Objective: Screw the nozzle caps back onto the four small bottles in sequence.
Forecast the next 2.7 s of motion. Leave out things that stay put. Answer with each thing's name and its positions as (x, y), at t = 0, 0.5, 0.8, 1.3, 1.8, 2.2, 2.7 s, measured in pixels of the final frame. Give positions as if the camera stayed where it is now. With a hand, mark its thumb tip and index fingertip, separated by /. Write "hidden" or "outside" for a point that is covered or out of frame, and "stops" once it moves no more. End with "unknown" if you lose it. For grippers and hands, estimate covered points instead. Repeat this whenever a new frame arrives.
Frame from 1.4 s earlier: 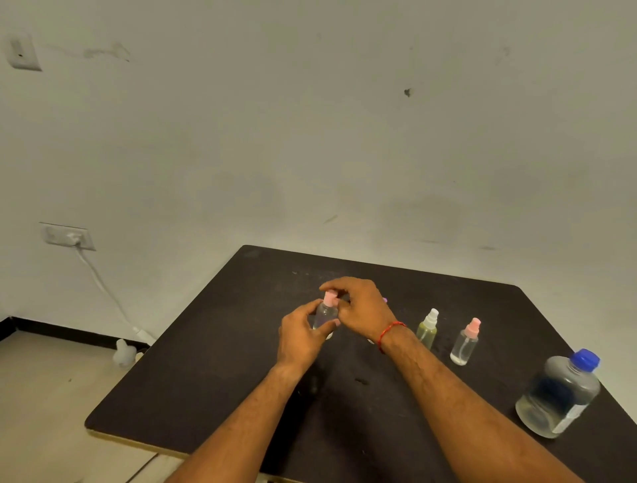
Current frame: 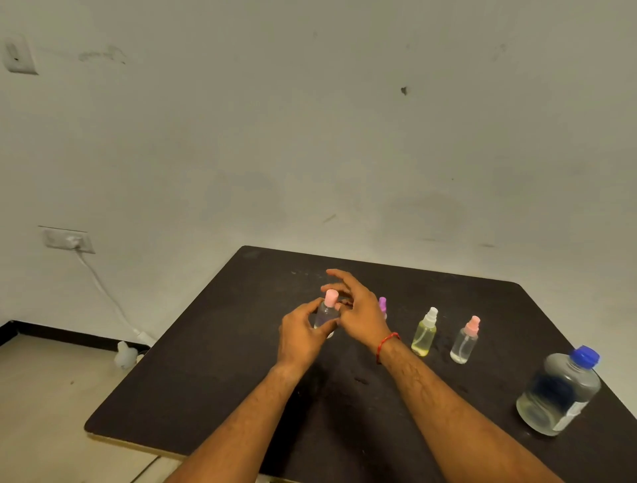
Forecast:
left hand: (341, 319)/(331, 298) (340, 322)/(331, 298) (342, 320)/(339, 310) (342, 321)/(343, 306) (343, 324)/(340, 306) (342, 323)/(332, 304) (329, 312)/(315, 300)
right hand: (335, 310)/(328, 274) (330, 305)/(322, 291) (333, 304)/(330, 290) (333, 307)/(339, 288) (343, 324)/(351, 304) (352, 326)/(362, 307) (364, 325)/(372, 308)

